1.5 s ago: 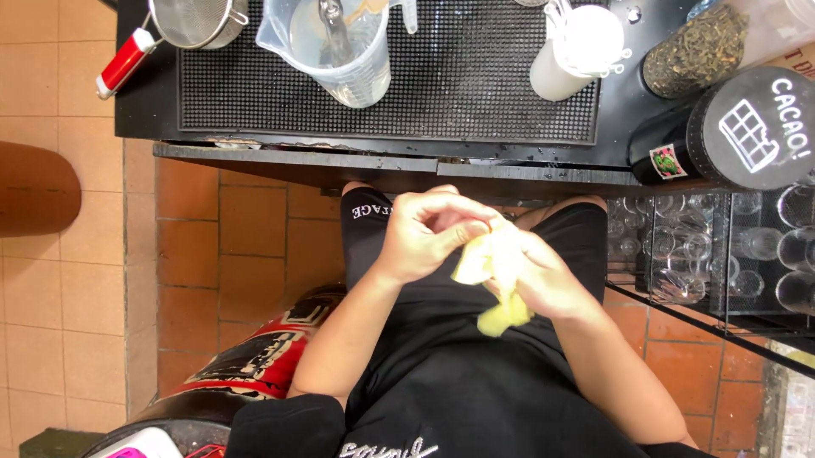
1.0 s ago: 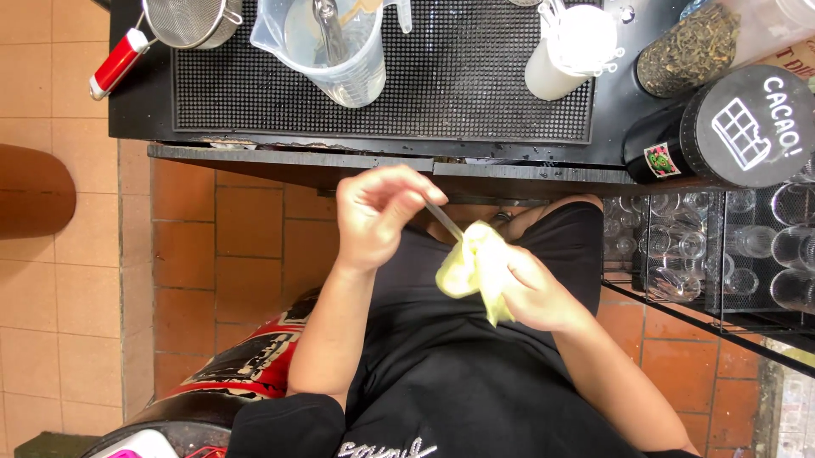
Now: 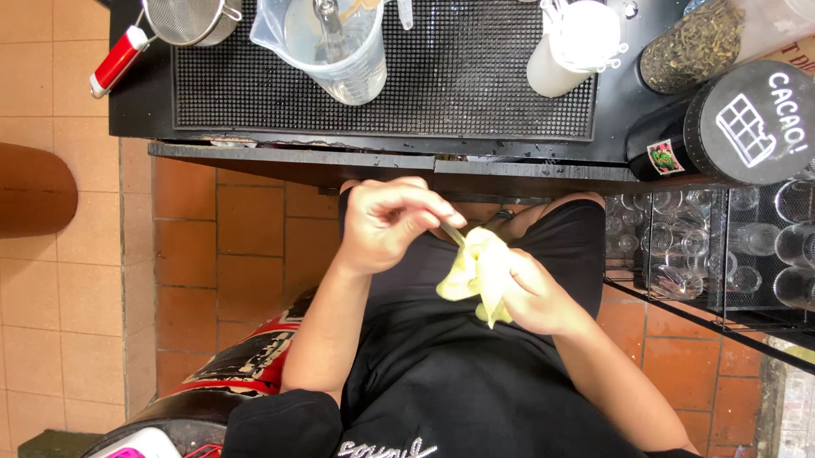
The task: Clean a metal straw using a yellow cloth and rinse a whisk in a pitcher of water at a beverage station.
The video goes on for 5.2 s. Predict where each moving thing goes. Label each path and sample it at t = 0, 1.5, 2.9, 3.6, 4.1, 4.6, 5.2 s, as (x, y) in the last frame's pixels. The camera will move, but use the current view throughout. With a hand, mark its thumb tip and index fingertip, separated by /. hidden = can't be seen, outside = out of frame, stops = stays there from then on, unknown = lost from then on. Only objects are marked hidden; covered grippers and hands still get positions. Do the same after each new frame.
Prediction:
yellow cloth: (479, 271) (500, 251) (550, 201) (482, 236) (564, 204) (479, 242) (544, 219)
thin drinking straw: (455, 234) hidden (512, 238) (535, 196) (536, 202) (538, 208) (547, 217)
left hand: (437, 216)/(447, 210) (477, 243)/(493, 202) (489, 262)/(482, 264) (475, 253)/(479, 247) (476, 254)/(472, 254) (462, 253)/(473, 271) (475, 258)/(484, 274)
right hand: (486, 273)/(477, 281) (504, 223)/(487, 233) (591, 178)/(545, 173) (489, 254)/(479, 269) (616, 185)/(571, 187) (487, 249)/(466, 231) (580, 209)/(532, 215)

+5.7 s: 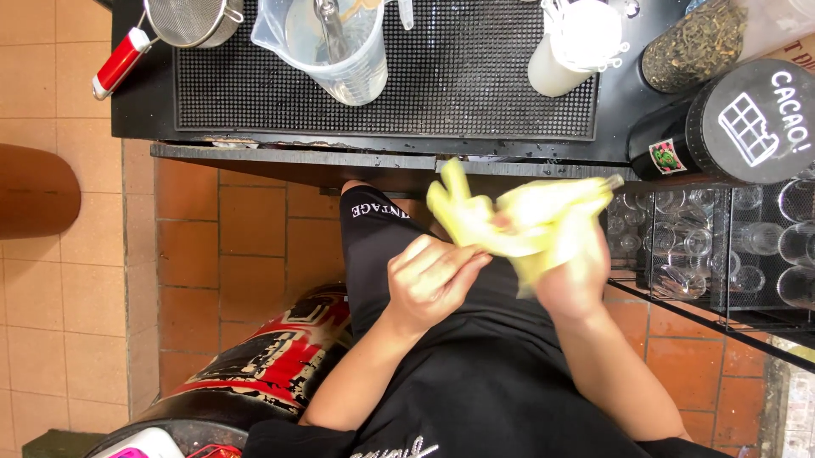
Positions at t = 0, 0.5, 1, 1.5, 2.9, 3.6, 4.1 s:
yellow cloth: (528, 220) (500, 234) (579, 215) (488, 246) (513, 231) (491, 274) (495, 252)
thin drinking straw: (554, 219) (561, 206) (506, 249) (537, 208) (561, 197) hidden hidden
left hand: (484, 253)/(476, 247) (478, 259)/(485, 265) (482, 266)/(475, 255) (482, 265)/(481, 255) (469, 257)/(472, 254) (491, 240)/(494, 218) (488, 212)/(481, 170)
right hand: (572, 205)/(533, 195) (504, 251)/(487, 247) (623, 209)/(584, 230) (498, 247)/(485, 231) (512, 241)/(493, 235) (502, 257)/(487, 273) (498, 260)/(490, 268)

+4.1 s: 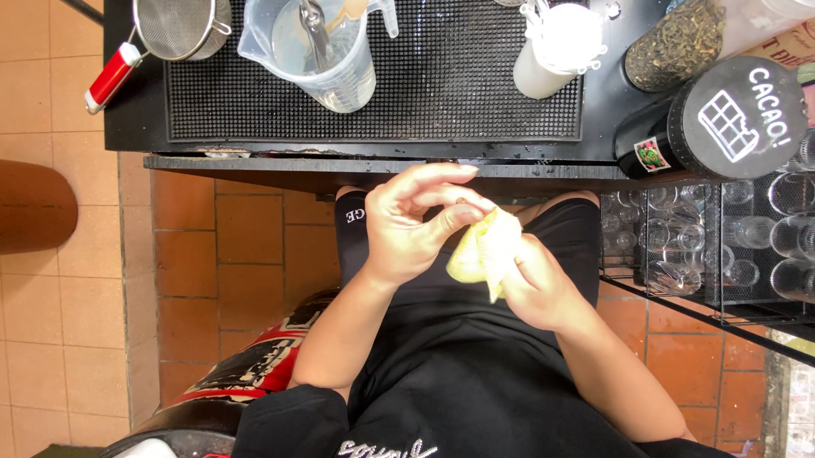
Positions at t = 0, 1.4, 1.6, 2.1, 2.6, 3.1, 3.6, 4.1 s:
yellow cloth: (488, 251) (503, 243) (484, 244) (556, 232) (576, 225) (569, 220) (554, 218) (546, 236)
thin drinking straw: hidden hidden (462, 204) (488, 75) hidden hidden hidden hidden
left hand: (477, 211)/(468, 170) (502, 212)/(494, 196) (451, 174)/(436, 165) (423, 38)/(398, 36) outside outside outside (333, 47)/(343, 20)
right hand: (490, 258)/(483, 266) (492, 232)/(483, 199) (487, 252)/(471, 251) (573, 225)/(532, 201) (598, 229)/(544, 202) (592, 229)/(545, 199) (578, 230)/(543, 212) (577, 241)/(546, 201)

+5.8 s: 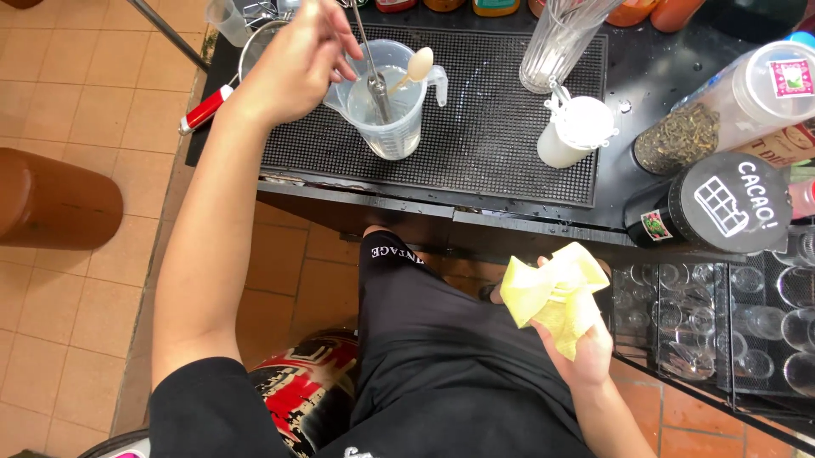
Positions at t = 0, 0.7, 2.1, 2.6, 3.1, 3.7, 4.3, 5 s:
yellow cloth: (554, 291) (554, 293) (547, 293) (545, 287) (542, 291) (543, 293) (546, 261) (495, 306)
thin drinking straw: hidden hidden (316, 63) (321, 64) (304, 31) (224, 31) (419, 217) (460, 277)
left hand: (333, 40)/(339, 31) (319, 21)/(320, 14) (291, 61)/(304, 60) (301, 66)/(312, 63) (285, 62)/(298, 41) (257, 17)/(235, 21) (426, 221)/(427, 215) (444, 260)/(445, 248)
right hand: (585, 295)/(559, 262) (585, 295)/(557, 262) (578, 287)/(535, 264) (576, 281)/(535, 259) (571, 283)/(532, 262) (573, 287)/(533, 266) (556, 254)/(522, 237) (492, 311)/(482, 323)

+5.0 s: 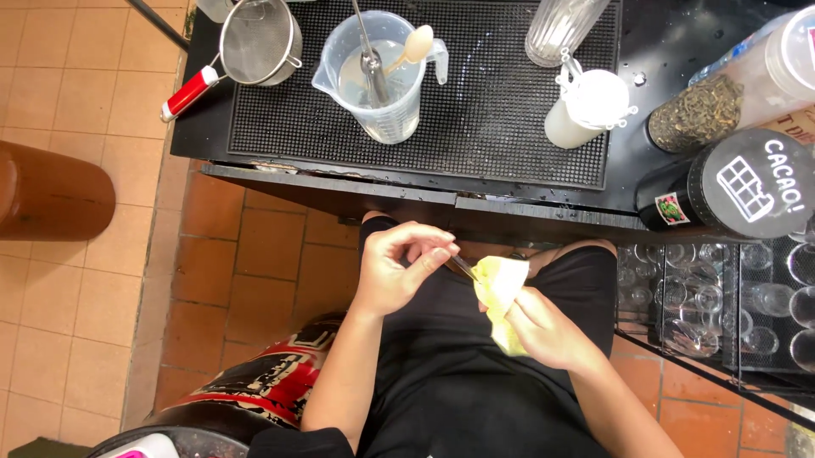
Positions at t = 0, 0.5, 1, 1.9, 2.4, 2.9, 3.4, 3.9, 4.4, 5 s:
yellow cloth: (500, 295) (488, 269) (499, 289) (493, 261) (499, 289) (497, 283) (475, 280) (478, 287) (472, 281) (480, 280)
thin drinking straw: (463, 267) (459, 250) hidden hidden hidden hidden (437, 246) (436, 248) stops
left hand: (447, 251)/(448, 238) (451, 237)/(449, 230) (479, 253)/(487, 241) (478, 246)/(478, 227) (482, 263)/(487, 250) (479, 257)/(486, 249) (435, 224)/(436, 222) (458, 256)/(461, 247) (397, 214)/(399, 210) (391, 200)/(398, 205)
right hand: (497, 300)/(486, 311) (486, 284)/(469, 291) (496, 273)/(478, 274) (492, 267)/(470, 264) (496, 280)/(478, 288) (493, 278)/(475, 285) (474, 288)/(455, 298) (472, 276)/(453, 290) (472, 289)/(450, 294) (482, 283)/(460, 291)

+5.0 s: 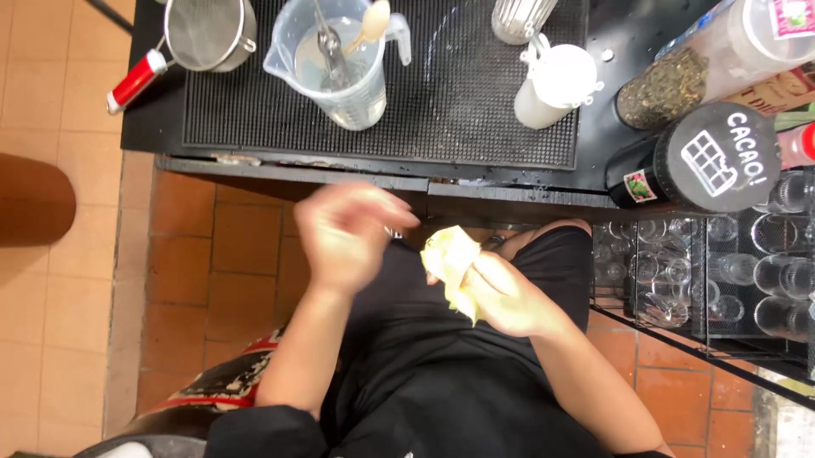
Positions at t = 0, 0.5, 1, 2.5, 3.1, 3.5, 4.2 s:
yellow cloth: (452, 263) (458, 271) (455, 268) (452, 278) (457, 278) (451, 291) (508, 232)
thin drinking straw: (406, 238) (408, 240) hidden (398, 243) (414, 249) (425, 254) (484, 271)
left hand: (352, 185)/(360, 190) (361, 200)/(368, 203) (425, 243)/(423, 236) (357, 209)/(371, 213) (431, 259)/(431, 248) (409, 229)/(414, 229) (479, 279)/(466, 280)
right hand: (454, 267)/(433, 276) (457, 273)/(440, 287) (459, 275)/(434, 283) (454, 285)/(434, 292) (454, 285)/(435, 296) (453, 297)/(440, 310) (524, 236)/(518, 211)

